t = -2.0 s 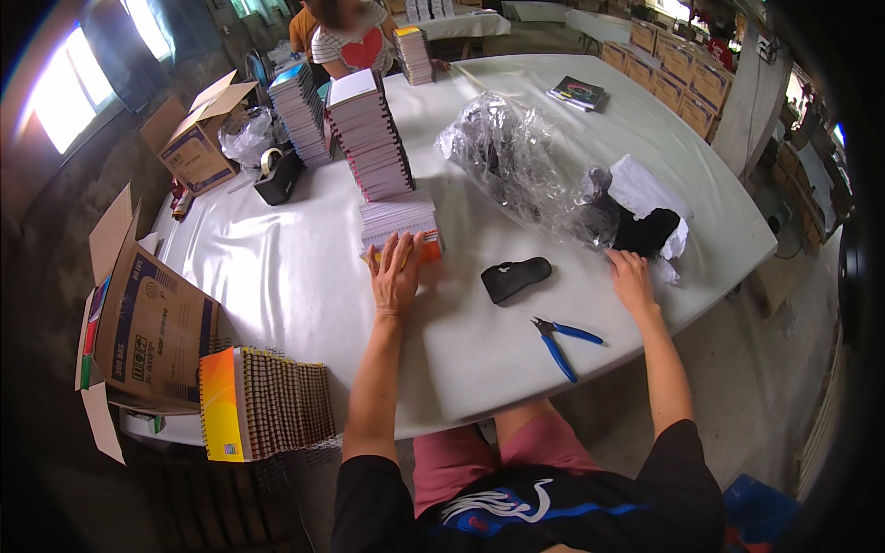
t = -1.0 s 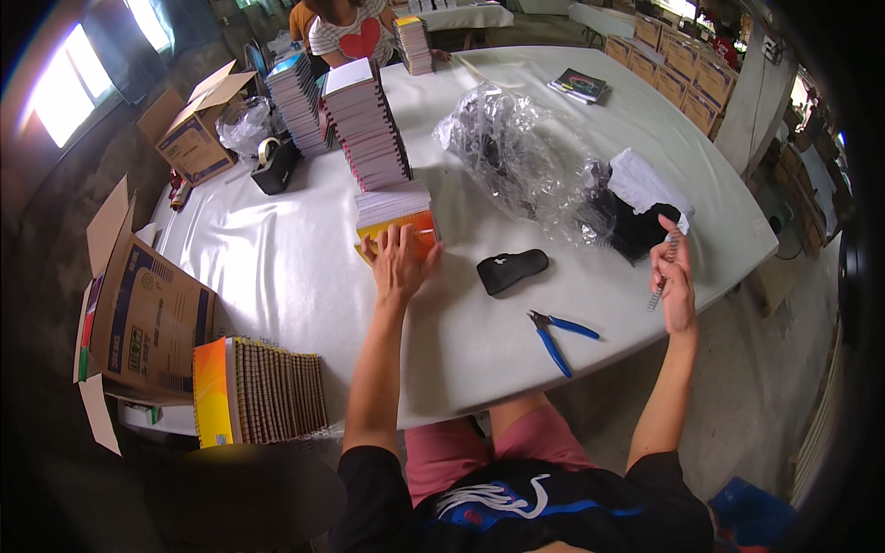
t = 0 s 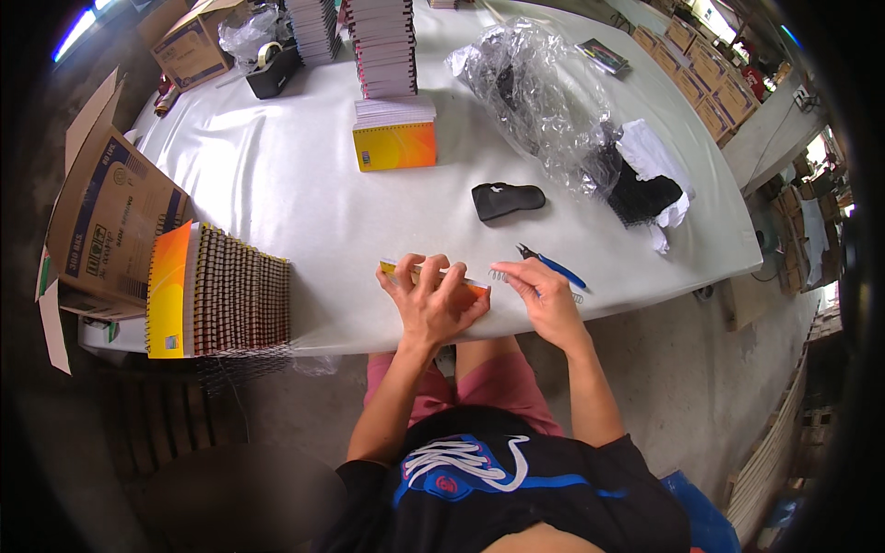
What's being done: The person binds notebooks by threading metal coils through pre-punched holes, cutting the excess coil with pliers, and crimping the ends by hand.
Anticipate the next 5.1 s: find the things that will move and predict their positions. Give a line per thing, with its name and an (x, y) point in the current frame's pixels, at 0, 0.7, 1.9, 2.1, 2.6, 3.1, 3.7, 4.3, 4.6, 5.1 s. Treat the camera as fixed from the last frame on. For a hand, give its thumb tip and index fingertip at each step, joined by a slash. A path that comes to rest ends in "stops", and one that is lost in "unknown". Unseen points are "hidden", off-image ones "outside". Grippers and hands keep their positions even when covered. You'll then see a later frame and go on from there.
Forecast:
blue-handled pliers: (550, 265) (550, 265) (550, 265) (550, 265) (550, 265) (550, 265) (550, 265) (479, 309) (470, 325) (549, 269)
black rubber pad: (507, 200) (507, 200) (476, 308) (468, 311) (439, 279) (432, 296) (445, 227) stops
yellow-orange notebook: (440, 283) (446, 286) (430, 303) (428, 300) (429, 302) (431, 309) (417, 296) (447, 243) (438, 241) (402, 253)
black wire coil: (528, 283) (527, 288) (534, 312) (505, 322) (471, 305) (470, 309) (431, 281) (461, 234) (459, 230) (396, 230)
left hand: (481, 290)/(460, 274) (470, 295)/(457, 257) (465, 313)/(423, 303) (462, 313)/(422, 300) (454, 311)/(395, 280) (451, 315)/(387, 273) (383, 278)/(381, 278) (437, 274)/(425, 254) (436, 280)/(427, 263) (356, 285)/(305, 276)
right hand: (510, 282)/(498, 270) (515, 286)/(504, 261) (494, 294)/(480, 290) (489, 296)/(471, 286) (467, 289)/(448, 280) (438, 287)/(414, 277) (507, 272)/(526, 228) (474, 330)/(470, 291) (465, 337)/(454, 298) (525, 285)/(531, 252)

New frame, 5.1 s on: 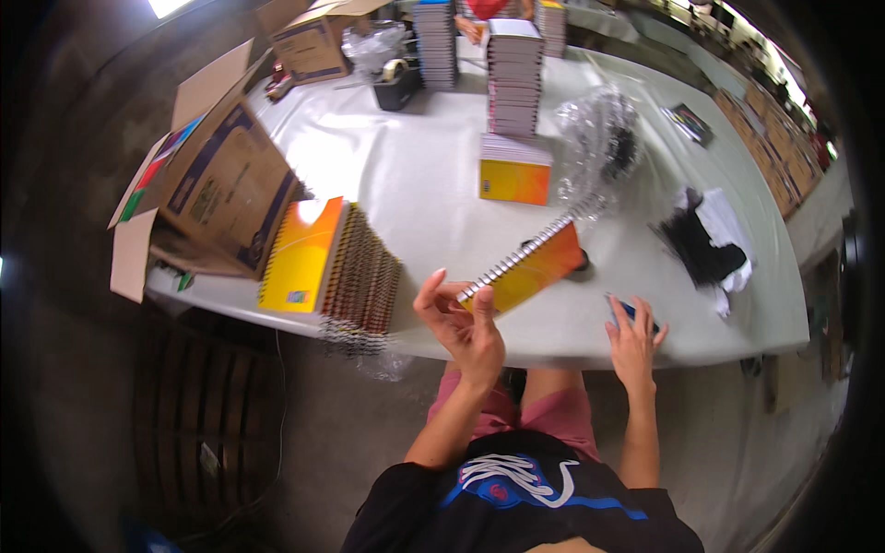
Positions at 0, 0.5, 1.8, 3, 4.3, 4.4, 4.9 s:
yellow-orange notebook: (526, 271) (399, 233) (303, 253) stops
black wire coil: (523, 252) (373, 213) (331, 257) stops
left hand: (485, 289)/(441, 273) (273, 358)/(220, 349) (251, 331)/(232, 314) (513, 199)/(529, 177) (508, 208)/(528, 183) stops
right hand: (605, 325)/(615, 296) (458, 168)/(457, 116) (523, 182)/(551, 166) (680, 258)/(682, 248) (671, 288)/(684, 266) (682, 283)/(689, 273) (693, 264)/(708, 240)

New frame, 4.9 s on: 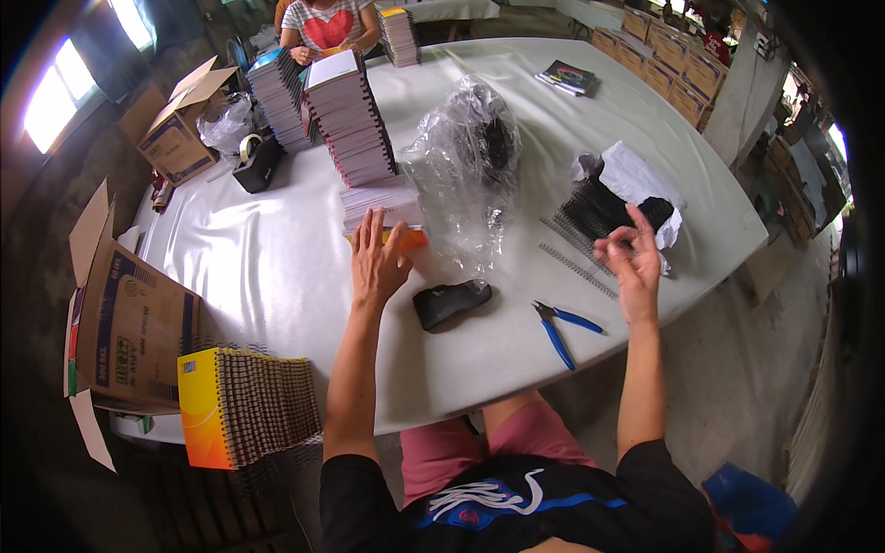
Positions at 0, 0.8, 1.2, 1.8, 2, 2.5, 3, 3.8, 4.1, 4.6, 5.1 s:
yellow-orange notebook: (394, 241) (389, 245) (389, 243) (393, 238) (396, 254) (389, 243) (353, 281) (421, 370) (415, 376) (376, 381) (427, 383)
black wire coil: (578, 270) (569, 265) (573, 261) (577, 258) (576, 259) (575, 259) (564, 258) (470, 347) (465, 328) (458, 188) (501, 296)
yellow-orange cover sheet: hidden hidden hidden hidden hidden hidden hidden (461, 341) (449, 330) (423, 210) (364, 261)
left hand: (399, 255)/(401, 223) (395, 266)/(410, 228) (395, 262)/(411, 229) (396, 237)/(389, 203) (403, 254)/(393, 215) (411, 250)/(399, 233) (355, 272)/(342, 257) (396, 349)/(415, 315) (391, 349)/(436, 317) (366, 362)/(368, 344) (449, 380)/(437, 368)
right hand: (612, 246)/(622, 212) (583, 278)/(581, 264) (585, 270)/(586, 263) (584, 268)/(586, 260) (586, 269)/(587, 259) (584, 270)/(584, 257) (529, 277)/(530, 250) (472, 374)/(430, 337) (439, 355)/(429, 302) (414, 215)/(455, 142) (501, 293)/(480, 284)

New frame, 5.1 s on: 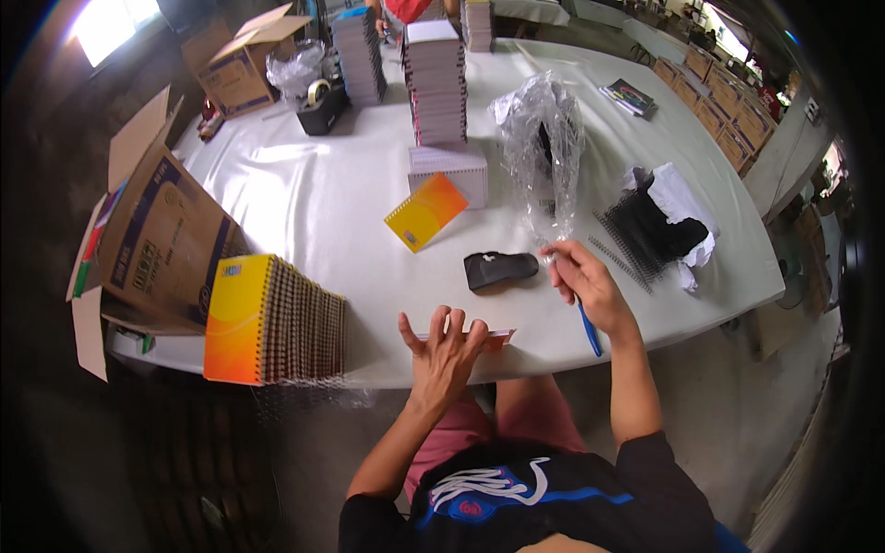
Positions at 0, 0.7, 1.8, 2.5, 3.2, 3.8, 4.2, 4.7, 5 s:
black rubber pad: (499, 270) (499, 270) (499, 270) (508, 278) (508, 318) (490, 307) (473, 313) (475, 260) (475, 260)
yellow-orange notebook: (466, 340) (472, 328) (475, 325) (486, 332) (494, 331) (493, 332) (498, 337) (497, 327) (480, 319)
black wire coil: (559, 265) (553, 320) (541, 324) (555, 345) (542, 342) (525, 332) (510, 331) (511, 317) (496, 307)
left hand: (482, 344)/(475, 329) (518, 325)/(476, 316) (517, 326)/(479, 300) (518, 340)/(475, 321) (523, 344)/(481, 321) (510, 338)/(459, 305) (508, 343)/(448, 300) (474, 320)/(468, 308) (475, 330)/(465, 317)
right hand: (559, 262)/(540, 252) (540, 324)/(536, 310) (527, 334)/(518, 311) (529, 283)/(516, 270) (532, 322)/(525, 314) (514, 315)/(501, 306) (496, 308)/(480, 302) (583, 335)/(599, 300) (581, 339)/(588, 299)

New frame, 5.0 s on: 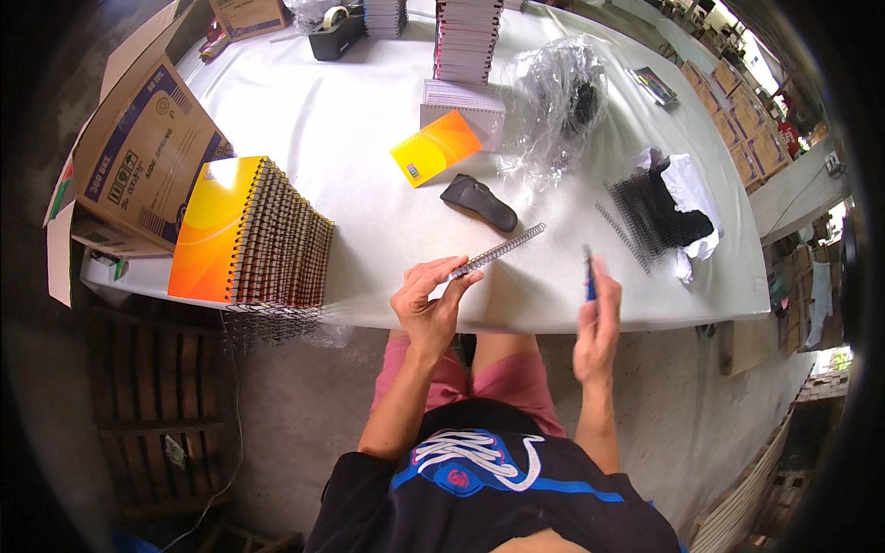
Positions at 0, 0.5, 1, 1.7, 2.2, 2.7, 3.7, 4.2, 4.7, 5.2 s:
blue-handled pliers: (590, 279) (507, 331) (575, 278) (599, 272) stops
yellow-orange notebook: (478, 261) (481, 248) (459, 264) (213, 226) stops
black wire coil: (496, 252) (495, 248) (478, 231) (176, 219) stops
yellow-orange cover sheet: (436, 148) (436, 148) (436, 148) (436, 148) (436, 148) (475, 132) (460, 135) (461, 137) (474, 156) (471, 264)
yellow-orange notebook: (472, 126) (472, 126) (472, 126) (472, 126) (472, 126) (472, 126) (463, 104) (468, 113) (491, 121) (495, 241)
left hand: (470, 273)/(462, 257) (469, 287)/(465, 270) (389, 289)/(386, 259) (170, 274)/(169, 258) (157, 360)/(140, 326) (428, 173)/(384, 157) (452, 153)/(416, 112) (445, 159)/(450, 112) (458, 165)/(475, 121) (502, 273)/(478, 246)
right hand: (580, 301)/(593, 260) (493, 346)/(489, 303) (557, 296)/(564, 266) (221, 159)/(226, 129) (284, 139)/(286, 116) (481, 142)/(497, 127) (490, 137)/(499, 130) (481, 158)/(497, 144) (479, 160)/(495, 155) (616, 249)/(615, 242)

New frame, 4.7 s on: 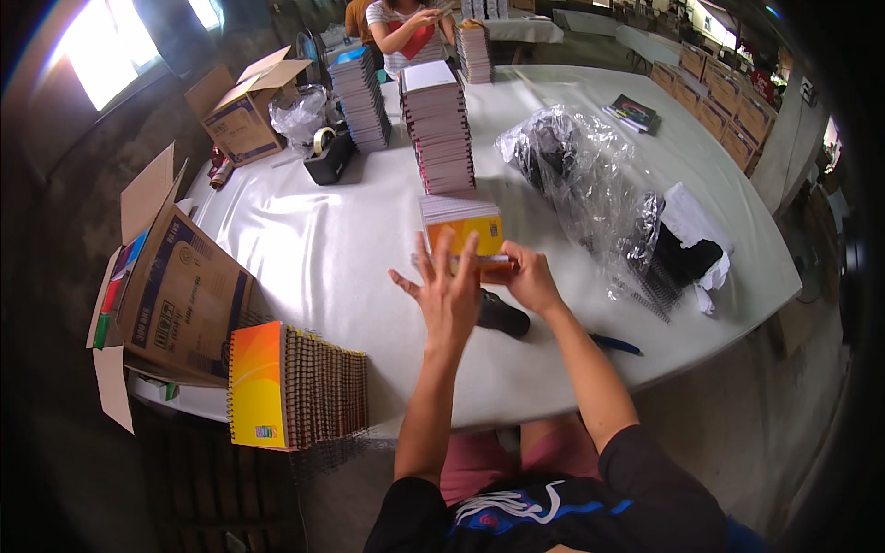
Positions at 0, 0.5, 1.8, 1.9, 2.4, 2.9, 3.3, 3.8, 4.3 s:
black rubber pad: (502, 315) (502, 315) (502, 315) (502, 315) (502, 315) (502, 315) (487, 301) (572, 366) (529, 360)
yellow-orange cover sheet: (477, 272) (495, 369) (493, 370) (492, 370) (490, 365) (493, 366) (504, 372) stops
yellow-orange notebook: (473, 267) (504, 369) (470, 391) (465, 392) (465, 390) (466, 389) (473, 397) stops
black wire coil: hidden (639, 304) (555, 356) (555, 358) (554, 358) (550, 362) (565, 368) (565, 378) (568, 377)
left hand: (467, 279)/(471, 236) (526, 368)/(499, 351) (526, 369)/(499, 356) (529, 368)/(496, 351) (529, 368)/(493, 342) (524, 373)/(501, 352) (537, 375)/(489, 363) (532, 377)/(492, 372) (528, 383)/(492, 369)
right hand: (484, 271)/(498, 261) (632, 311)/(630, 303) (542, 362)/(535, 351) (541, 368)/(534, 357) (543, 367)/(532, 354) (550, 369)/(535, 349) (509, 317)/(495, 295) (558, 363)/(558, 358) (535, 357)/(527, 351)

